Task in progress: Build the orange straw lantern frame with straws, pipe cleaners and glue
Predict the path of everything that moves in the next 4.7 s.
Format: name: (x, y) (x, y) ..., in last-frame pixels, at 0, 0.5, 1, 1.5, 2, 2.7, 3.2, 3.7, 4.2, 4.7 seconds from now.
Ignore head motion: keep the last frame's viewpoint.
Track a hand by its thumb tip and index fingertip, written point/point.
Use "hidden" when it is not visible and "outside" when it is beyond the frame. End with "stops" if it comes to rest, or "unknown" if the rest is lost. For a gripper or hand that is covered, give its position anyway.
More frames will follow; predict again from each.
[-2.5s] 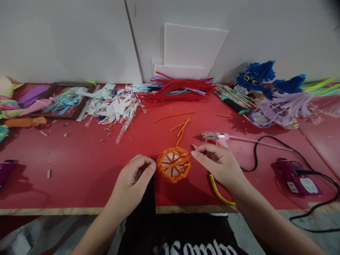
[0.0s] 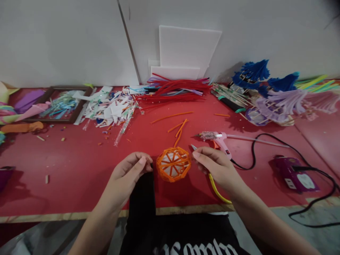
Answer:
orange lantern frame: (174, 164) (174, 164) (174, 164) (174, 164) (174, 164) (175, 167) (177, 162) (177, 163) (182, 168) (182, 169)
pink hot glue gun: (217, 138) (217, 138) (217, 138) (218, 139) (226, 131) stops
short orange pipe cleaner piece: (174, 162) (174, 162) (174, 162) (174, 162) (174, 162) (176, 166) (178, 161) (178, 162) (183, 167) (183, 169)
scissors with yellow and red handles: (212, 178) (212, 169) (217, 167) (224, 171) stops
left hand: (147, 159)/(148, 163) (138, 148)/(128, 167) (119, 131)/(117, 120) (167, 146)/(173, 144) (167, 151)/(166, 151) (167, 157)/(167, 160) (165, 155)/(165, 162) (162, 157)/(166, 162) (170, 174)/(171, 172) (161, 143)/(160, 137)
right hand: (193, 153)/(193, 161) (209, 162)/(207, 164) (216, 165)/(213, 161) (224, 145)/(226, 145) (239, 132)/(239, 135) (202, 140)/(207, 149) (188, 131)/(184, 133) (181, 133)/(180, 135) (179, 136)/(178, 139) (184, 136)/(182, 134)

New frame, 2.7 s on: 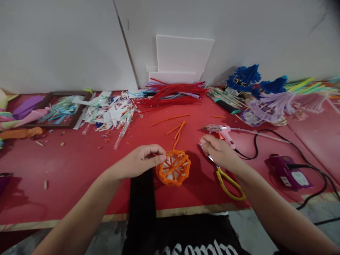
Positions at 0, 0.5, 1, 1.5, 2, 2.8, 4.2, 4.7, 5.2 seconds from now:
orange lantern frame: (174, 168) (176, 163) (176, 164) (181, 168) stops
short orange pipe cleaner piece: (175, 167) (177, 162) (177, 163) (182, 168) stops
short orange pipe cleaner piece: (177, 141) (177, 141) (174, 140) (175, 141) (173, 139) (177, 152) (183, 164) stops
left hand: (166, 158)/(166, 162) (164, 157)/(165, 164) (162, 159)/(166, 164) (169, 175)/(170, 173) (161, 145)/(159, 140) (165, 152)/(164, 155) (169, 166)/(164, 173) (168, 166)/(164, 172) (169, 166)/(167, 173)
right hand: (200, 141)/(205, 150) (186, 133)/(183, 134) (180, 135)/(179, 137) (178, 138)/(176, 141) (182, 137)/(180, 136) (188, 152)/(192, 155) (194, 164)/(198, 169) stops

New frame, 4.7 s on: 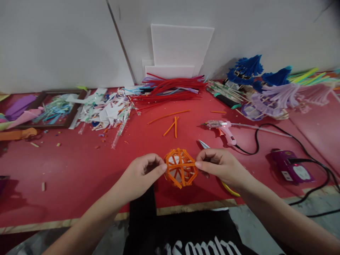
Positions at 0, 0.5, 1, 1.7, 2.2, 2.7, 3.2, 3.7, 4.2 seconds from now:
right hand: (193, 163)/(199, 168) (192, 163)/(197, 167) (190, 164)/(197, 168) (190, 166)/(197, 169) (190, 165)/(198, 167) (189, 166)/(199, 168) (189, 167)/(199, 169) (189, 163)/(198, 167) (219, 148)/(220, 148)

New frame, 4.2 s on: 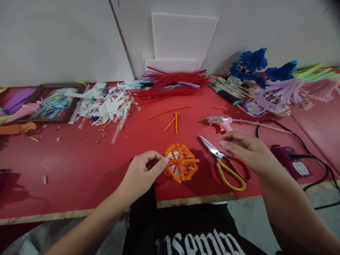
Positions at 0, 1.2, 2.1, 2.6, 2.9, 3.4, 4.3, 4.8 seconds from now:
pink hot glue gun: (223, 123) (230, 150) (223, 162) (222, 163) (231, 164) (236, 161) (220, 133) (219, 133)
right hand: (220, 143)/(220, 144) (221, 155)/(221, 156) (219, 166)/(218, 167) (219, 165)/(221, 168) (227, 166)/(226, 166) (231, 165)/(235, 168) (224, 140)/(231, 144) (198, 159)/(198, 160)

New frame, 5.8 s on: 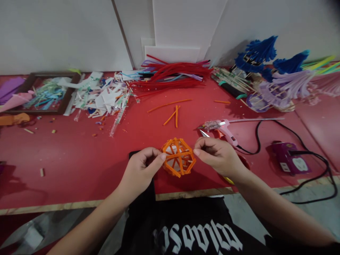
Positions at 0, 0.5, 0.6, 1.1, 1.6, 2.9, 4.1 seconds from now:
left hand: (165, 154)/(163, 163) (158, 155)/(160, 159) (167, 168)/(159, 155) (159, 159)/(161, 148) (158, 152)/(164, 143) (168, 161)/(167, 136) (152, 156)/(145, 132)
right hand: (194, 151)/(197, 155) (198, 147)/(192, 146) (196, 150)/(189, 145) (195, 164)/(188, 168) (196, 152)/(194, 151) (192, 144)/(185, 141) (229, 135)/(235, 136)

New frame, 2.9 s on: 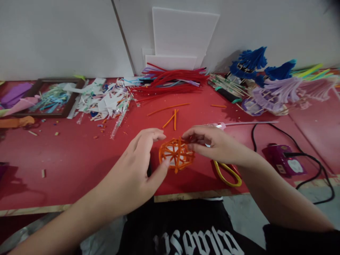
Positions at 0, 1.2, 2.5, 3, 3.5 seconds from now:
pink hot glue gun: (218, 127) (218, 127) (218, 127) (218, 127) (227, 121)
left hand: (166, 160)/(165, 137) (151, 157)/(144, 133) (153, 120)/(156, 135) (97, 109)/(92, 113) (199, 183)/(174, 133)
right hand: (189, 145)/(182, 142) (224, 137)/(229, 138) (214, 143)/(205, 135) (224, 137)/(226, 136) (225, 136)/(229, 131)

